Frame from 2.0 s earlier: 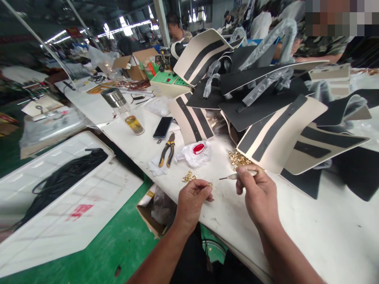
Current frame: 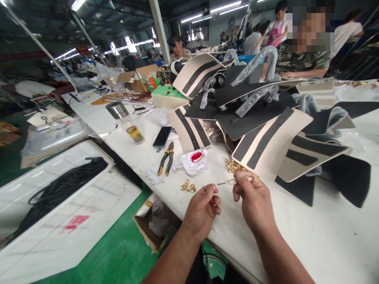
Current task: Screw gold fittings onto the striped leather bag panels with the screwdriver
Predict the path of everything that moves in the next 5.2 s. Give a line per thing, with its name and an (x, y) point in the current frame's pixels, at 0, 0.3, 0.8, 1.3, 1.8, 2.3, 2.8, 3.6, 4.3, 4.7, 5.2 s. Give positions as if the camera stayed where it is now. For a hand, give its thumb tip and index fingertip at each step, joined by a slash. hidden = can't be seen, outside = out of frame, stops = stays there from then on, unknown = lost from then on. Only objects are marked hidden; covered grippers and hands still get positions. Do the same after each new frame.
small white-handled screwdriver: (235, 181) (233, 183) (232, 184) (233, 185) (257, 175) (266, 172) (262, 172) (234, 178) (228, 185) stops
small gold fitting: (214, 189) (213, 188) (214, 189) (214, 189) (196, 188) hidden hidden hidden hidden hidden hidden
left hand: (216, 188)/(214, 189) (216, 190)/(214, 188) (217, 191)/(215, 189) (217, 190)/(214, 188) (194, 188)/(197, 187) (227, 191)/(230, 186) (238, 183)/(239, 180) (214, 193)/(215, 187) (214, 193)/(212, 190) stops
right hand: (237, 172)/(236, 182) (234, 175)/(233, 181) (232, 176)/(232, 183) (233, 178)/(232, 185) (265, 165)/(265, 172) (273, 164)/(271, 171) (271, 162)/(268, 170) (236, 173)/(236, 176) (227, 179)/(227, 184) stops

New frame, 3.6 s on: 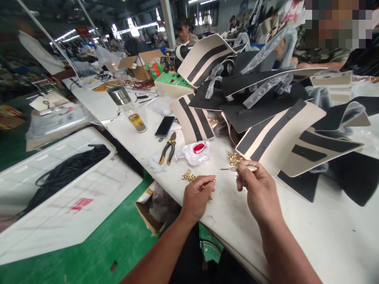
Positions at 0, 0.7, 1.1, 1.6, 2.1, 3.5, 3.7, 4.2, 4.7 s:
small white-handled screwdriver: (237, 169) (230, 176) (230, 176) (229, 177) (264, 166) (263, 164) (254, 168) (235, 175) (232, 177)
small gold fitting: hidden hidden hidden hidden hidden (240, 179) (229, 183) (216, 184) (216, 184)
left hand: (214, 183)/(216, 178) (215, 183)/(213, 180) (214, 183)/(213, 180) (215, 183)/(213, 181) (205, 180)/(208, 180) (237, 179)/(237, 178) (228, 184)/(228, 182) (219, 185)/(213, 179) (217, 186)/(216, 184)
right hand: (240, 165)/(238, 167) (230, 169)/(229, 175) (229, 169)/(229, 175) (228, 170)/(228, 176) (264, 159)/(262, 165) (271, 156)/(268, 163) (259, 158)/(257, 166) (235, 167)/(234, 175) (230, 170)/(231, 176)

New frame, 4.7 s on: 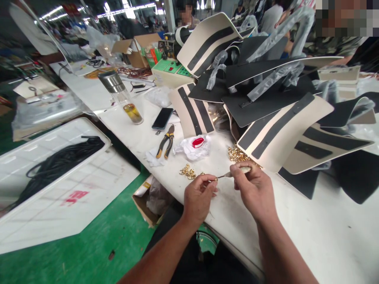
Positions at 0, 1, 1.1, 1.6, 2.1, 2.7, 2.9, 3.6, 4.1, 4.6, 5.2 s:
small white-handled screwdriver: (233, 174) (231, 174) (231, 174) (268, 163) (288, 161) (271, 162) (255, 164) (236, 167) (236, 168) (236, 168) (243, 168)
small gold fitting: (215, 180) (215, 181) (215, 180) (205, 175) hidden hidden hidden hidden hidden hidden hidden
small gold fitting: hidden hidden hidden hidden hidden (231, 172) (223, 173) (216, 170) stops
left hand: (216, 182)/(215, 180) (216, 182)/(216, 179) (216, 181)/(216, 179) (204, 179)/(208, 178) (240, 181)/(240, 177) (235, 175)/(232, 172) (226, 176)/(221, 174) (220, 173)/(216, 173) (220, 172)/(217, 173) (220, 171)/(217, 173) (218, 174)/(214, 173)
right hand: (232, 166)/(231, 172) (227, 167)/(229, 175) (229, 166)/(230, 175) (274, 153)/(269, 162) (302, 150)/(293, 159) (283, 150)/(275, 160) (261, 155)/(255, 163) (236, 161)/(235, 165) (236, 161)/(235, 166) (237, 161)/(236, 166) (249, 159)/(247, 166)

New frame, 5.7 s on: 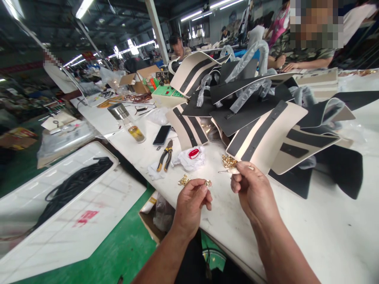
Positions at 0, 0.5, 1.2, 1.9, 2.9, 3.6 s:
small white-handled screwdriver: (233, 170) (244, 166) (257, 162) (238, 168) (217, 177) (217, 178)
small gold fitting: (208, 183) (200, 183) (200, 182) hidden hidden hidden
small gold fitting: hidden hidden hidden (219, 189) (204, 184) (204, 184)
left hand: (208, 185)/(205, 185) (194, 187)/(197, 188) (239, 178)/(239, 178) (222, 187)/(218, 186) (204, 185)/(200, 181) (204, 186)/(200, 179)
right hand: (237, 162)/(238, 169) (250, 157)/(249, 166) (263, 154)/(262, 161) (241, 160)/(242, 166) (216, 171)/(219, 174) (214, 172)/(218, 174)

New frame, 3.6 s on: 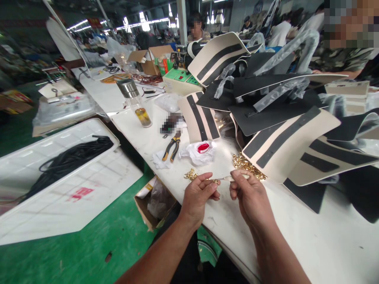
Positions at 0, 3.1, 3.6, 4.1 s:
small white-handled screwdriver: (233, 178) hidden hidden (251, 168)

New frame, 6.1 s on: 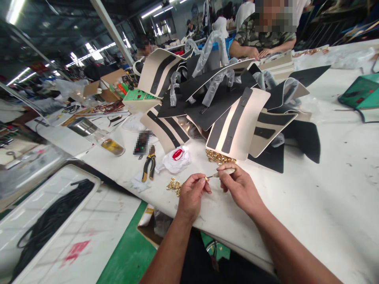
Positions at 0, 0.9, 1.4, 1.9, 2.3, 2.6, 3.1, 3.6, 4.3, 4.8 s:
small white-handled screwdriver: (222, 174) (226, 174) (214, 184) (225, 168) (231, 163) (229, 163) (209, 165) (178, 152) (178, 153) (193, 154)
small gold fitting: (207, 178) (213, 183) (197, 189) (184, 187) hidden hidden hidden hidden hidden hidden
left hand: (206, 179)/(205, 177) (213, 183)/(212, 181) (196, 190)/(198, 187) (180, 188)/(182, 185) (206, 165)/(205, 164) (208, 159)/(210, 162) (204, 187)/(209, 184) (200, 191)/(202, 189) (198, 192)/(201, 190) (195, 189)/(194, 189)
right hand: (219, 170)/(219, 172) (222, 166)/(227, 179) (213, 180)/(213, 184) (226, 163)/(224, 168) (235, 157)/(232, 163) (235, 157)/(231, 161) (209, 164)/(211, 161) (171, 153)/(178, 151) (174, 151)/(180, 155) (187, 152)/(192, 154)

